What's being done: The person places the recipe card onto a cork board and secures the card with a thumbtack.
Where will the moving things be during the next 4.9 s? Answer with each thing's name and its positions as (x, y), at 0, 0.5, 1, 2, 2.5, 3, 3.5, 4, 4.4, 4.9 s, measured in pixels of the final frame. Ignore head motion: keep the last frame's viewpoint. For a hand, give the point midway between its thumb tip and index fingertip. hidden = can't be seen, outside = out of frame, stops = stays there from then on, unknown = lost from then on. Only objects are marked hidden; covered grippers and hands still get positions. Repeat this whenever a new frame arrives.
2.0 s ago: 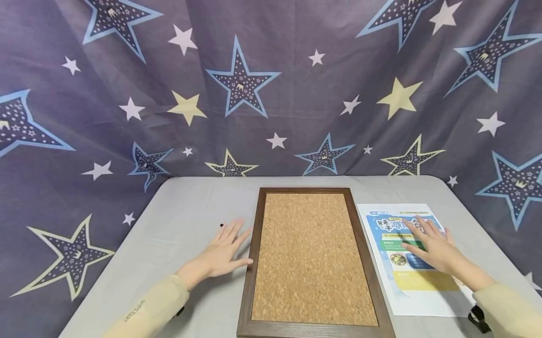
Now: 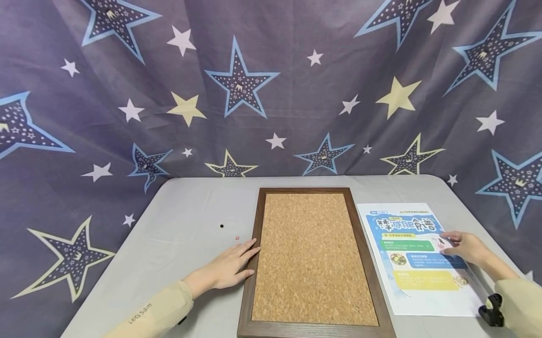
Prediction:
colorful printed recipe card: (413, 255) (414, 256) (414, 255) (423, 240) (411, 234) (392, 233) (372, 233) (351, 239) (334, 244) (318, 248)
right hand: (435, 243) (435, 241) (443, 242) (455, 236) (437, 229) unknown

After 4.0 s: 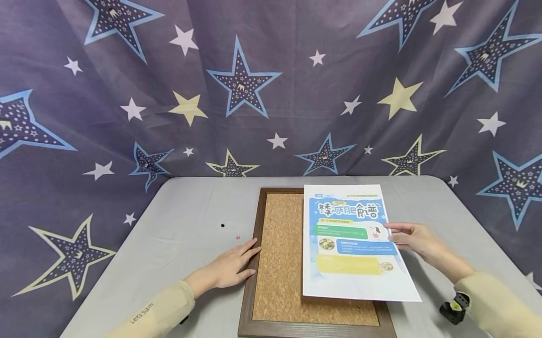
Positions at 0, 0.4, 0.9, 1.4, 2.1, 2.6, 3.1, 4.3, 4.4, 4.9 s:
colorful printed recipe card: (351, 239) (335, 244) (319, 248) (314, 250) (312, 253) stops
right hand: (380, 231) (363, 233) (348, 236) (343, 238) (341, 239) (341, 240) (340, 240) (342, 239) (342, 239) (341, 245)

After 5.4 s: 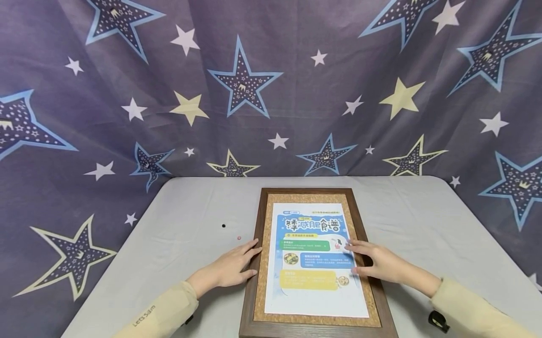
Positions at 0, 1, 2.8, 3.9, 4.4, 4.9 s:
small reddish thumbtack: hidden hidden hidden (244, 251) (249, 248) (256, 244)
left hand: (254, 258) (250, 255) (238, 255) (241, 249) (246, 246) (252, 243)

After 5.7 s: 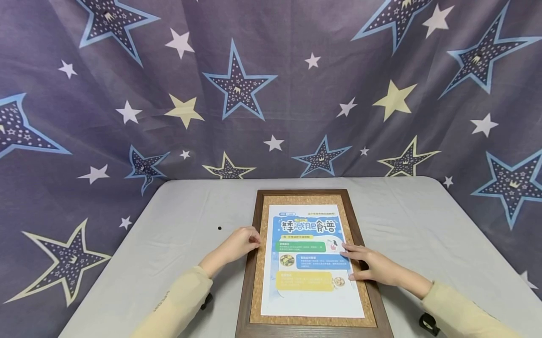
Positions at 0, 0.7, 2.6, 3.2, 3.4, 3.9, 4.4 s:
small reddish thumbtack: (259, 244) (270, 237) (281, 227) (290, 223) (295, 221) (302, 219) (308, 215)
left hand: (256, 243) (267, 235) (276, 227) (286, 223) (290, 222) (298, 221) (303, 215)

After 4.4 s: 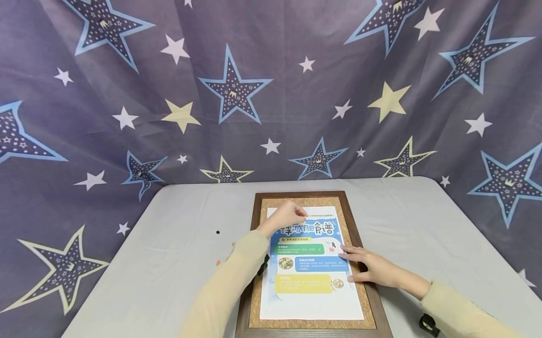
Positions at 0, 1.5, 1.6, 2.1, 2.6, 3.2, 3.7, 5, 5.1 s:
small reddish thumbtack: (306, 218) (331, 216) stops
left hand: (301, 218) (326, 214) stops

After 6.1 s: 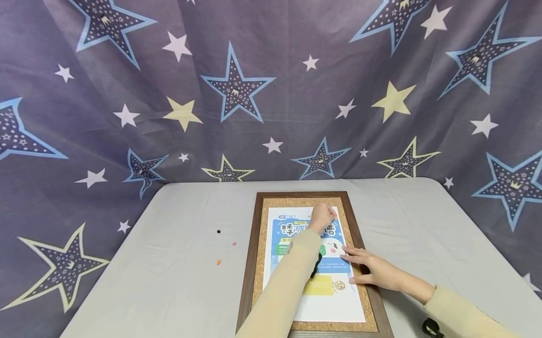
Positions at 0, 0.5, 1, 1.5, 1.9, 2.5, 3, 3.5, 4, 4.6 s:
left hand: (331, 217) (330, 216) (325, 221) (308, 220) (291, 219) (258, 224) (235, 239) (223, 254) (217, 260) (216, 261)

